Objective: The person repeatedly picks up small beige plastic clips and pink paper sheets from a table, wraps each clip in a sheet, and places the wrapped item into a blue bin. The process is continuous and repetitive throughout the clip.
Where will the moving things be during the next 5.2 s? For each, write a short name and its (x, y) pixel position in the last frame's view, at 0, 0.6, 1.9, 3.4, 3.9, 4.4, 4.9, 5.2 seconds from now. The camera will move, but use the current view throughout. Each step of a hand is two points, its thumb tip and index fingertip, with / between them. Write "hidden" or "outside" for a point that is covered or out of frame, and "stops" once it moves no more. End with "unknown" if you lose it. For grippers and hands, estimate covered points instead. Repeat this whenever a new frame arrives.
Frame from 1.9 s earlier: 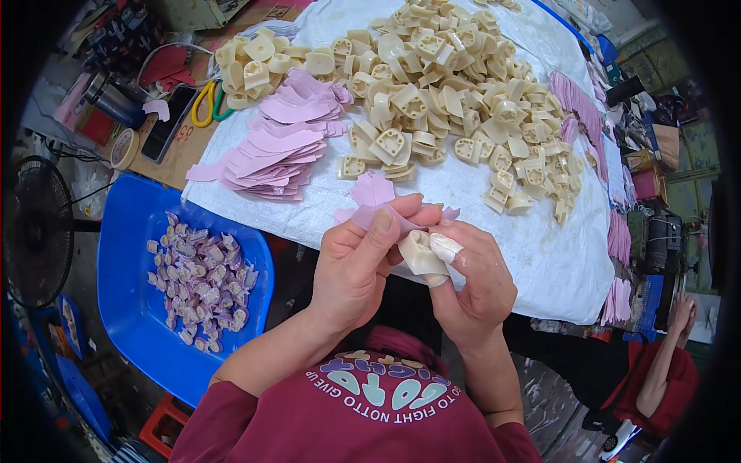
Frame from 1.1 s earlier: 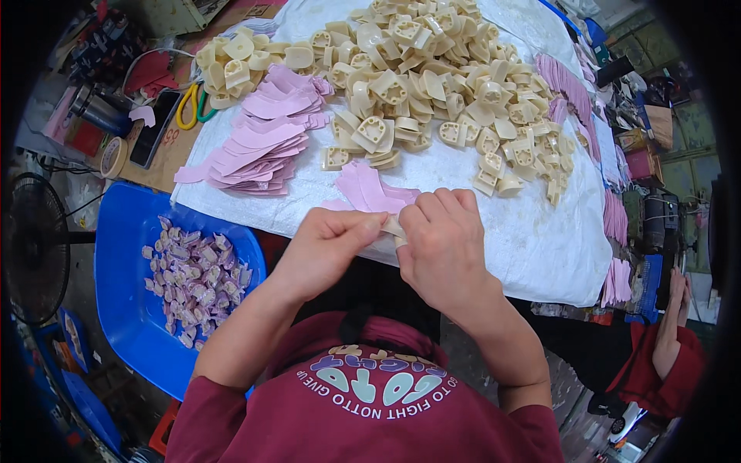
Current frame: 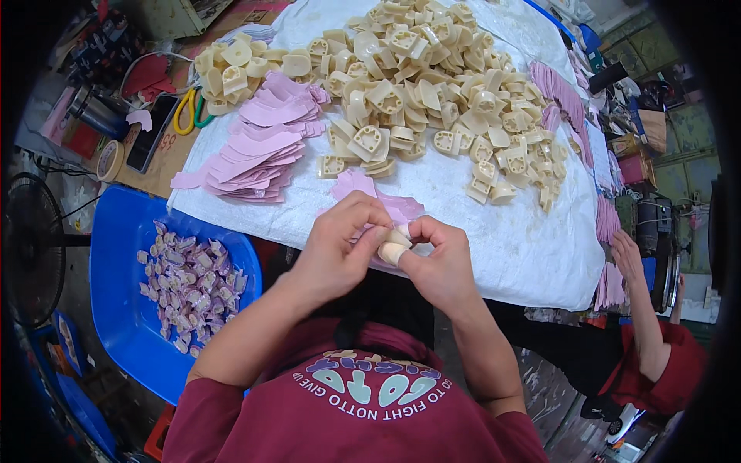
beige plastic clip: (397, 238) (390, 255) (396, 248) (375, 243) (381, 239) (382, 247) (389, 255) (391, 261)
pink paper sheet: (377, 240) (414, 237) (401, 263) (377, 237) (381, 245) (380, 247) (388, 251) (394, 269)
left hand: (382, 234)/(386, 230) (382, 272)/(378, 256) (398, 250)/(394, 238) (363, 206)/(368, 169) (367, 227)/(377, 188) (371, 266)/(361, 177) (368, 264)/(418, 217) (369, 273)/(395, 229)
right hand: (390, 249)/(398, 243) (425, 262)/(439, 208) (416, 257)/(412, 242) (376, 236)/(368, 201) (376, 260)/(383, 208) (386, 261)/(372, 213) (400, 232)/(383, 216) (414, 244)/(398, 229)

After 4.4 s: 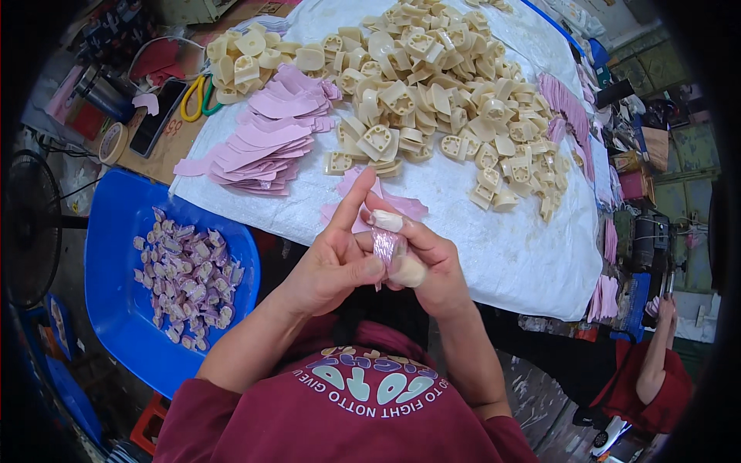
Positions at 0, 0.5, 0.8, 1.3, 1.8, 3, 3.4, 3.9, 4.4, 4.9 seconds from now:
beige plastic clip: (388, 247) (393, 255) (395, 261) (398, 244) (397, 232) hidden hidden hidden hidden hidden
pink paper sheet: (387, 247) (393, 252) (397, 269) (396, 254) (398, 240) hidden hidden hidden hidden hidden
beige plastic clip: (483, 194) (483, 194) (483, 194) (483, 194) (483, 194) (483, 194) (483, 194) (506, 200) (381, 220) (351, 220)
pink paper sheet: hidden hidden hidden hidden hidden (381, 205) (369, 212) (365, 194) (378, 175) (356, 179)
beige plastic clip: (490, 178) (490, 178) (490, 178) (490, 178) (490, 178) (490, 178) (490, 178) (516, 176) (410, 205) (450, 196)
left hand: (378, 264)/(371, 176) (371, 263)/(426, 219) (372, 272)/(403, 230) (394, 258)/(394, 224) (407, 241)/(389, 217) (363, 226)/(368, 212) (374, 218)/(387, 216) (340, 178)/(361, 165) (357, 162)/(377, 153) (331, 166)/(363, 160)
right hand: (391, 261)/(380, 212) (406, 234)/(389, 217) (418, 246)/(403, 231) (425, 222)/(407, 212) (429, 212)/(406, 199) (408, 212)/(417, 191) (405, 245)/(404, 224) (507, 187)/(518, 174) (394, 219)/(417, 200) (457, 215)/(461, 185)

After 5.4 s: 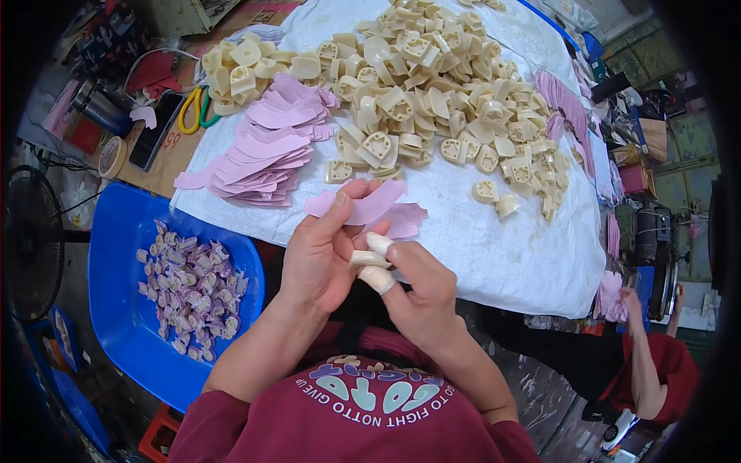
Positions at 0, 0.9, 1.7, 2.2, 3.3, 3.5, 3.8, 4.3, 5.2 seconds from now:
beige plastic clip: (369, 259) (398, 248) (389, 258) (398, 254) (409, 260) (403, 240) (399, 245) (394, 246) (371, 245)
pink paper sheet: (361, 207) (371, 228) (373, 264) (381, 261) (423, 256) (412, 248) (412, 251) (397, 237) (374, 234)
left hand: (338, 197)/(361, 182) (367, 227)/(390, 220) (380, 264)/(379, 259) (384, 252)/(389, 241) (389, 272)/(400, 264) (386, 253)/(399, 245) (389, 257)/(397, 249) (392, 250)/(391, 245) (344, 206)/(367, 177)
right hand: (370, 274)/(377, 249) (411, 260)/(426, 251) (401, 271)/(406, 262) (392, 262)/(402, 258) (435, 263)/(422, 241) (418, 258)/(409, 234) (426, 258)/(412, 242) (413, 254)/(416, 240) (385, 246)/(370, 203)

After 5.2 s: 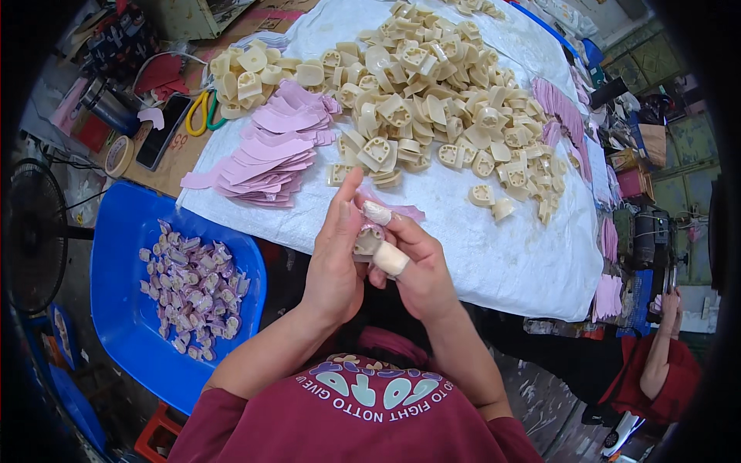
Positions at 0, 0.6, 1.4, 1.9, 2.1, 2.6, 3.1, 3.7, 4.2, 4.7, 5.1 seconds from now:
beige plastic clip: (368, 243) (371, 234) (398, 259) (393, 253) (397, 255) (392, 240) (375, 247) hidden hidden hidden hidden
pink paper sheet: (372, 233) (375, 237) (395, 245) (389, 261) (396, 264) (393, 250) (376, 237) hidden hidden hidden hidden
beige plastic clip: (482, 196) (482, 196) (482, 196) (482, 196) (482, 196) (482, 196) (482, 196) (482, 196) (482, 196) (478, 200) (356, 243)
pink paper sheet: hidden hidden hidden hidden hidden hidden hidden (363, 212) (441, 201) (344, 213) (367, 195)
left hand: (343, 205)/(366, 179) (363, 208)/(361, 180) (379, 273)/(412, 225) (377, 268)/(391, 230) (386, 269)/(390, 234) (398, 251)/(379, 228) (379, 257)/(363, 236) (268, 251)/(252, 226) (383, 259)/(376, 228) (330, 198)/(348, 189) (341, 187)/(363, 176)
right hand: (382, 244)/(368, 204) (366, 252)/(365, 210) (419, 239)/(397, 230) (410, 245)/(402, 236) (421, 243)/(407, 235) (415, 220)/(397, 208) (380, 249)/(378, 221) (380, 227)/(385, 199) (464, 212)/(473, 194) (482, 210)/(489, 191) (349, 273)/(365, 244)

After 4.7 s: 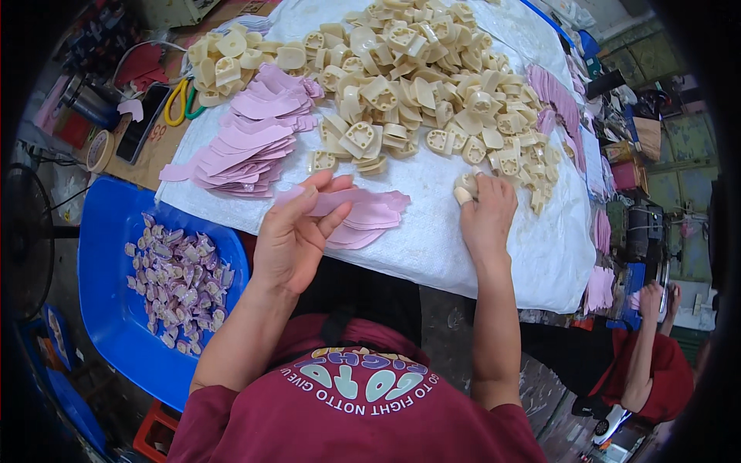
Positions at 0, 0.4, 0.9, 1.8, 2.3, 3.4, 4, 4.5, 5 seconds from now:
beige plastic clip: (468, 185) (337, 234) (363, 221) (366, 240) (369, 236) (385, 230) (373, 254) (385, 243) (383, 237)
pink paper sheet: (324, 201) (349, 182) (333, 198) (336, 208) (356, 227) (385, 208) (403, 241) (395, 240) (394, 242)
left hand: (308, 186)/(329, 175) (321, 174)/(345, 162) (314, 183)/(339, 172) (323, 197)/(361, 184) (348, 225)/(366, 222) (362, 225)/(374, 221) (361, 268)/(362, 255) (368, 256)/(379, 250) (374, 242)/(383, 235)
right hand: (473, 196)/(480, 177) (330, 265)/(347, 235) (362, 237)/(373, 205) (376, 244)/(392, 231) (391, 253)/(393, 240) (372, 245)/(387, 238) (416, 250)/(406, 210) (404, 257)/(393, 233) (404, 251)/(387, 228)

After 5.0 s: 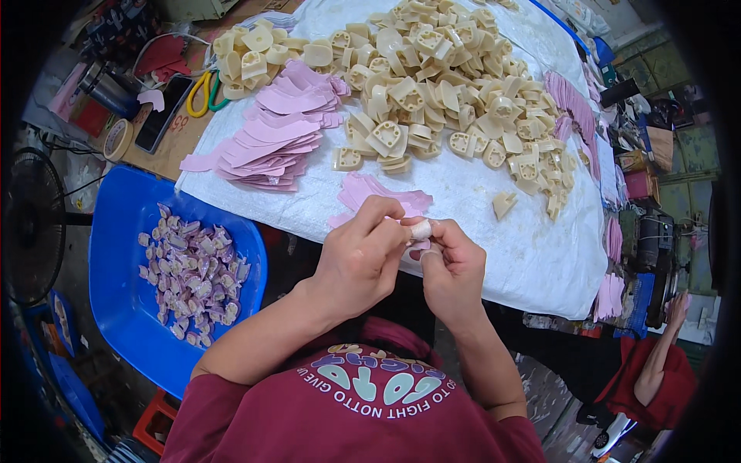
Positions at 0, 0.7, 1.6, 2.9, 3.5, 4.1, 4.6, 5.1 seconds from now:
beige plastic clip: (408, 236) (405, 239) (386, 230) (397, 222) (392, 248) (394, 242) (373, 213) (367, 212)
pink paper sheet: (418, 242) (407, 257) (382, 219) (385, 216) (392, 257) (391, 251) (377, 220) (367, 214)
left hand: (398, 241)/(408, 234) (410, 242)/(404, 236) (366, 208)/(389, 177) (382, 228)/(375, 166) (368, 256)/(407, 200) (390, 253)/(386, 221) (382, 229)/(358, 204) (374, 223)/(355, 204)
right hand: (426, 251)/(411, 228) (419, 248)/(417, 226) (397, 245)/(397, 198) (395, 245)/(389, 194) (406, 234)/(395, 230) (418, 228)/(404, 214) (396, 191)/(378, 187) (391, 203)/(379, 185)

